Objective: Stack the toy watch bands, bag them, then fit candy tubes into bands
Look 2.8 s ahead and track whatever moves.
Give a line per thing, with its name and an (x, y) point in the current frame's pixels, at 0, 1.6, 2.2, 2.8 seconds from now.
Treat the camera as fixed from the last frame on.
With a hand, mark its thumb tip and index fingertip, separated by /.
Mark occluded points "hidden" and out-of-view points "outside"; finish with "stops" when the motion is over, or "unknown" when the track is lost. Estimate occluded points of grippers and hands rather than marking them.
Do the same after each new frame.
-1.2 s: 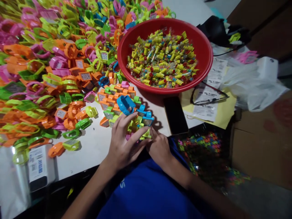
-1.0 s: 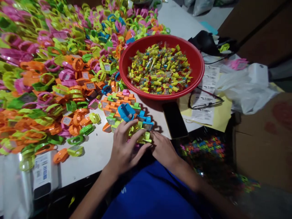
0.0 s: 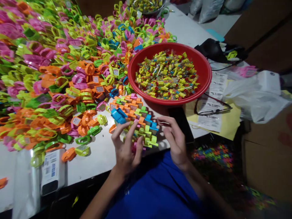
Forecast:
blue toy watch band: (119, 116) (160, 139) stops
left hand: (140, 137)/(139, 122) (157, 145)/(157, 137) (146, 141)/(149, 130) (125, 121)/(112, 112)
right hand: (165, 126)/(158, 120) (161, 143)/(152, 135) (160, 138)/(153, 131) (143, 116)/(142, 103)

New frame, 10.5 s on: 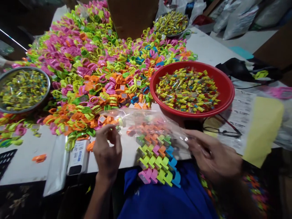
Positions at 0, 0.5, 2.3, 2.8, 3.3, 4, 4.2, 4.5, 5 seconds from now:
blue toy watch band: (177, 179) (177, 179) (177, 179) (177, 179) (177, 179) (182, 209) (183, 215) (183, 218) (181, 212)
tray of candy tubes with colorful watch bands: (156, 153) (156, 153) (156, 153) (156, 153) (156, 153) (159, 172) (160, 177) (160, 180) (158, 177)
clear plastic bag: (146, 126) (155, 121) (160, 101) (149, 121) (138, 100) (149, 114) (147, 116) (145, 116) (142, 116)
left hand: (115, 131)/(116, 127) (126, 137)/(124, 133) (117, 125)/(116, 109) (129, 122)/(135, 122) (122, 124)/(128, 122) (137, 138)/(142, 140) (135, 139)/(140, 138) (136, 135)/(135, 133) (137, 140)/(134, 136)
right hand: (186, 139)/(182, 133) (194, 121)/(192, 114) (195, 104)/(192, 88) (174, 116)/(165, 121) (166, 119)/(161, 122) (163, 131)/(160, 132) (164, 131)/(162, 131) (163, 131)/(161, 130) (161, 137)/(160, 132)

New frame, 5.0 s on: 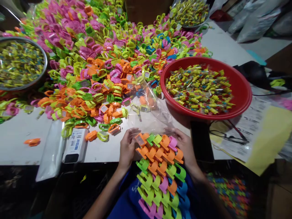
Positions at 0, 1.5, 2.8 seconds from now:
blue toy watch band: (186, 215) (181, 200) (179, 202)
tray of candy tubes with colorful watch bands: (162, 176) (161, 162) (160, 163)
clear plastic bag: (148, 111) (147, 110) (159, 109)
left hand: (140, 135)/(138, 130) (139, 133)/(141, 124) (145, 140)/(149, 136)
right hand: (166, 135)/(165, 129) (175, 128)/(173, 128) (183, 147)/(180, 146)

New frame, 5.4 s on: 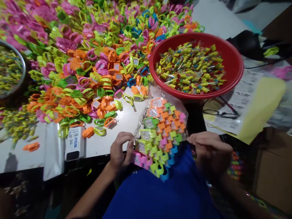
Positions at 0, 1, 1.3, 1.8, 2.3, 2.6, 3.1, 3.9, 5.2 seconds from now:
blue toy watch band: (165, 175) (165, 180) (166, 181) (171, 178) (172, 106) (175, 103) (184, 129) (194, 107) (189, 89)
tray of candy tubes with colorful watch bands: (160, 137) (152, 146) (152, 148) (152, 147) (156, 127) (156, 123) (163, 143) (175, 130) (170, 105)
clear plastic bag: (161, 125) (153, 131) (154, 132) (150, 130) (154, 122) (156, 118) (161, 136) (174, 126) (169, 105)
left hand: (130, 145)/(132, 143) (129, 151)/(133, 151) (133, 156)/(136, 150) (136, 164)/(140, 156) (125, 127)/(122, 148) (124, 115)/(123, 138) (137, 123)/(142, 123) (135, 115)/(143, 112) (171, 137)/(180, 138)

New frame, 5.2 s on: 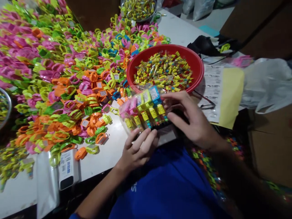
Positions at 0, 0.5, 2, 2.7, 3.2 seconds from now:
blue toy watch band: (155, 94) (147, 92) (138, 91) (134, 92) (130, 91)
tray of candy tubes with colorful watch bands: (144, 111) (137, 108) (129, 108) (125, 109) (122, 106)
clear plastic bag: (143, 111) (136, 108) (129, 111) (125, 111) (122, 108)
left hand: (154, 139)/(160, 138) (145, 132)/(151, 131) (136, 135)/(136, 128) (141, 136)/(142, 134) (140, 139)/(145, 138)
right hand: (167, 112)/(160, 96) (154, 124)/(152, 94) (149, 117)/(145, 90) (147, 119)/(139, 92) (144, 117)/(137, 88)

